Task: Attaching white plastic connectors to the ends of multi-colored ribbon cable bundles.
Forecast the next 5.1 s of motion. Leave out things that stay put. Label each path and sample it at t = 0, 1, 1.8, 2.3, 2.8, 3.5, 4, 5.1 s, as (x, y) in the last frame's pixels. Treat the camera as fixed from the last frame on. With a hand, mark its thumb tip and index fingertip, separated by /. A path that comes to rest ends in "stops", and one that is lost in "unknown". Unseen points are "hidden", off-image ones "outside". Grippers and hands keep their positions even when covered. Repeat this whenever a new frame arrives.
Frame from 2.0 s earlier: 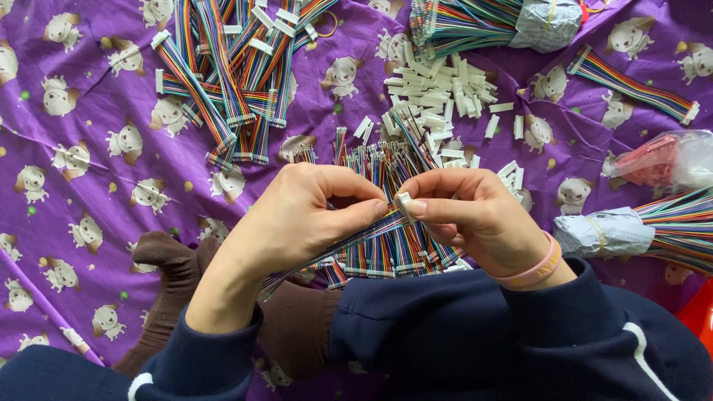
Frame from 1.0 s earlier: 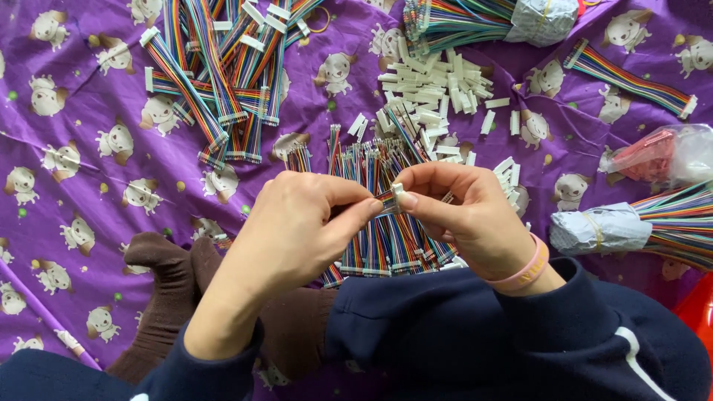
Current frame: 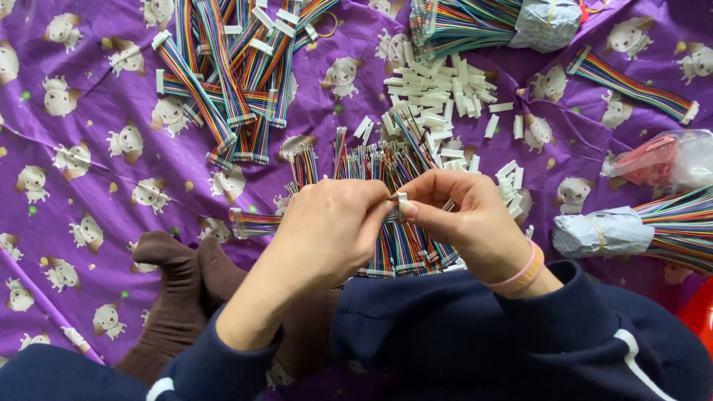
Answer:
rainbow ribbon cable: (317, 217) (327, 207) (332, 191) (334, 200) (350, 229) (269, 141) (208, 85) (208, 85)
white plastic connector: (402, 205) (412, 189) (415, 183) (414, 188) (405, 196) (324, 103) (217, 21) (217, 21)
rainbow ribbon cable: hidden hidden hidden hidden hidden hidden (379, 227) (355, 180)
left hand: (382, 208)/(374, 216) (403, 200)/(397, 172) (401, 198)/(405, 176) (400, 205)/(401, 190) (383, 204)/(373, 217) (296, 118)/(316, 104) (380, 224)/(368, 234) (326, 147)/(401, 190)
right hand: (407, 211)/(401, 206) (423, 192)/(414, 184) (427, 187)/(416, 176) (427, 191)/(419, 176) (415, 199)/(401, 191) (431, 172)/(415, 162) (416, 193)/(412, 212) (385, 231)/(394, 257)

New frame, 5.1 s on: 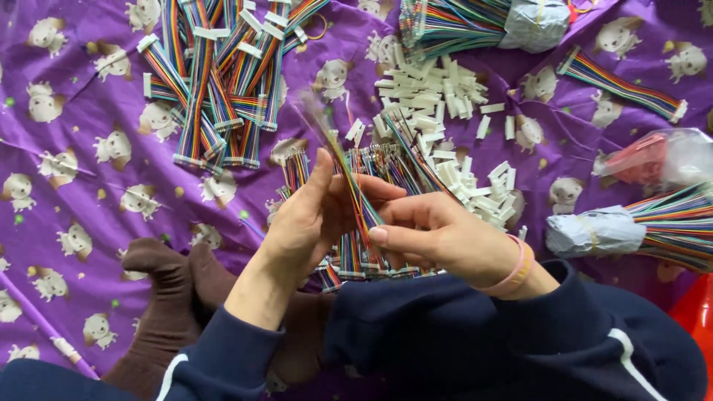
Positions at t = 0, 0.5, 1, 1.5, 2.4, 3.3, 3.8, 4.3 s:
rainbow ribbon cable: (348, 184) (361, 130) (365, 135) (346, 161) (372, 255) (370, 250) (370, 251) (372, 257)
left hand: (318, 153)/(392, 193) (384, 188)/(405, 178) (397, 193)/(402, 181) (344, 145)/(365, 140) (404, 214)/(419, 215) (403, 210)/(415, 208) (401, 211)/(414, 210) (407, 207)/(421, 211)
right hand: (377, 234)/(387, 259) (392, 214)/(384, 217) (394, 226)/(405, 240) (387, 232)/(404, 248) (414, 189)/(399, 191) (410, 192)/(410, 197) (419, 186)/(396, 187) (401, 196)/(399, 199)

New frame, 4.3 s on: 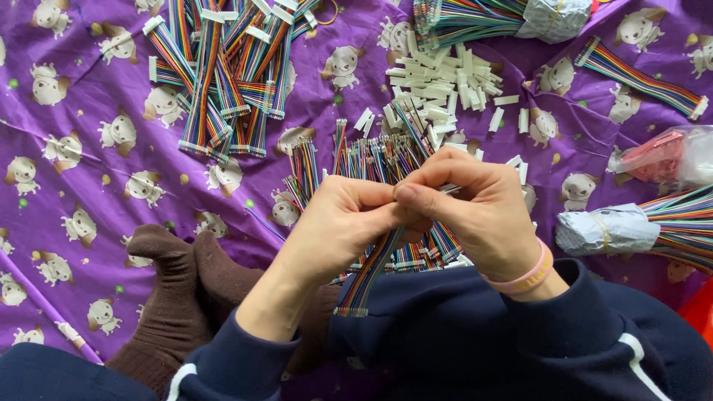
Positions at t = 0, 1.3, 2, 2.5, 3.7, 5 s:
rainbow ribbon cable: (375, 256) (341, 242) (335, 247) (328, 250) (326, 249) (325, 241)
white plastic connector: hidden (412, 204) (409, 212) (401, 214) (398, 213) (391, 208)
left hand: (413, 206)/(427, 209) (395, 218)/(406, 222) (388, 232)/(394, 242) (382, 232)/(383, 248) (377, 230)/(383, 243) (376, 225)/(384, 237)
right hand: (407, 194)/(404, 196) (426, 192)/(408, 183) (425, 216)/(404, 201) (418, 219)/(396, 202) (413, 220)/(393, 205) (399, 217)/(387, 202)

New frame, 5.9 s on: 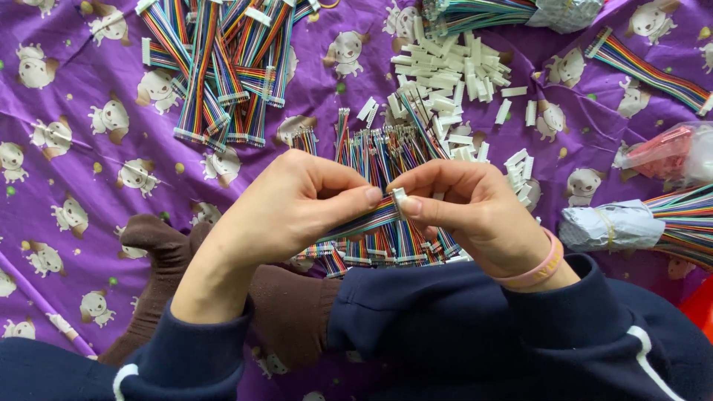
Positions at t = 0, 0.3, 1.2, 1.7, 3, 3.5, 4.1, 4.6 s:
rainbow ribbon cable: (332, 234) (330, 229) (316, 218) (314, 211) (321, 210) (323, 211) (316, 220) (317, 218)
left hand: (372, 198)/(368, 228) (378, 209)/(380, 218) (383, 203)/(374, 216) (375, 205)/(369, 208) (375, 211)/(366, 213) (380, 208)/(365, 216) (379, 200)/(369, 206) (376, 194)/(373, 207)

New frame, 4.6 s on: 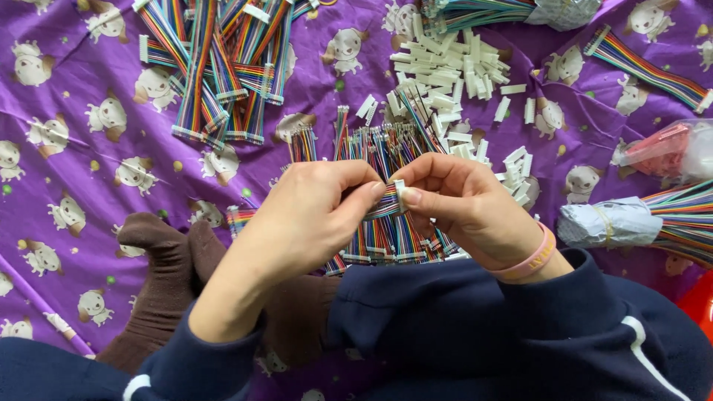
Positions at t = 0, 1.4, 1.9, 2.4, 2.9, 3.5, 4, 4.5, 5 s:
rainbow ribbon cable: (316, 212) (193, 58) (161, 59) stops
white plastic connector: (400, 195) (231, 31) (224, 11) stops
rainbow ribbon cable: hidden hidden hidden hidden hidden hidden (447, 183) (459, 134) (433, 83)
handful of white plastic connectors: hidden hidden hidden hidden (472, 176) (646, 116) (529, 229) (511, 202) (504, 182)
left hand: (375, 189)/(371, 202) (223, 61)/outside (383, 224)/(371, 219) (402, 116)/(397, 73) (429, 139)/(440, 90) (450, 195)/(455, 189) (421, 197)/(468, 165) (419, 167)/(437, 152) (459, 158)/(476, 141)
right hand: (412, 197)/(399, 186) (475, 148)/(476, 123) (464, 188)/(461, 145) (461, 216)/(492, 139) (474, 193)/(463, 170) outside/(666, 78) (501, 172)/(457, 235) (458, 213)/(463, 231) (457, 187)/(436, 190)

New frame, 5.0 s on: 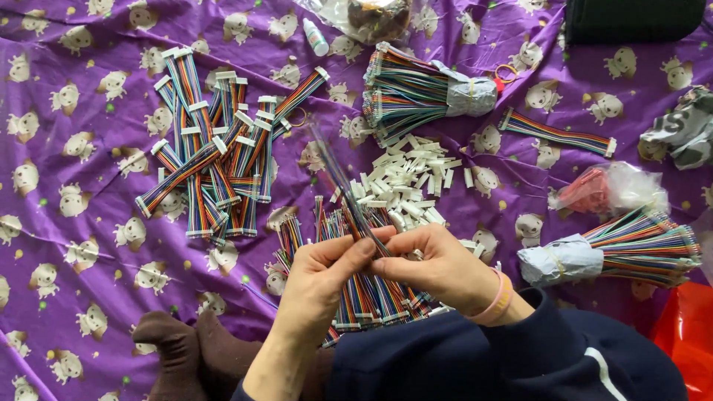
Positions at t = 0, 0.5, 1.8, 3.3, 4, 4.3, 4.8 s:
rainbow ribbon cable: (348, 195) (315, 233) (352, 303) (354, 315) (357, 295) (352, 290) (328, 288)
handful of white plastic connectors: (417, 258) (392, 289) (424, 244) (426, 240) (423, 236) (424, 237) (405, 253)
left hand: (369, 248)/(386, 231) (278, 179)/(307, 171) (378, 261)/(388, 268) (381, 267)/(394, 270) (384, 256)/(399, 263) (376, 250)/(388, 257) (362, 263)/(374, 264)
right hand: (379, 267)/(368, 271) (359, 306)/(350, 315) (385, 254)/(378, 248) (383, 244)/(373, 248) (379, 234)/(373, 242) (384, 227)/(375, 240) (385, 234)/(370, 221)

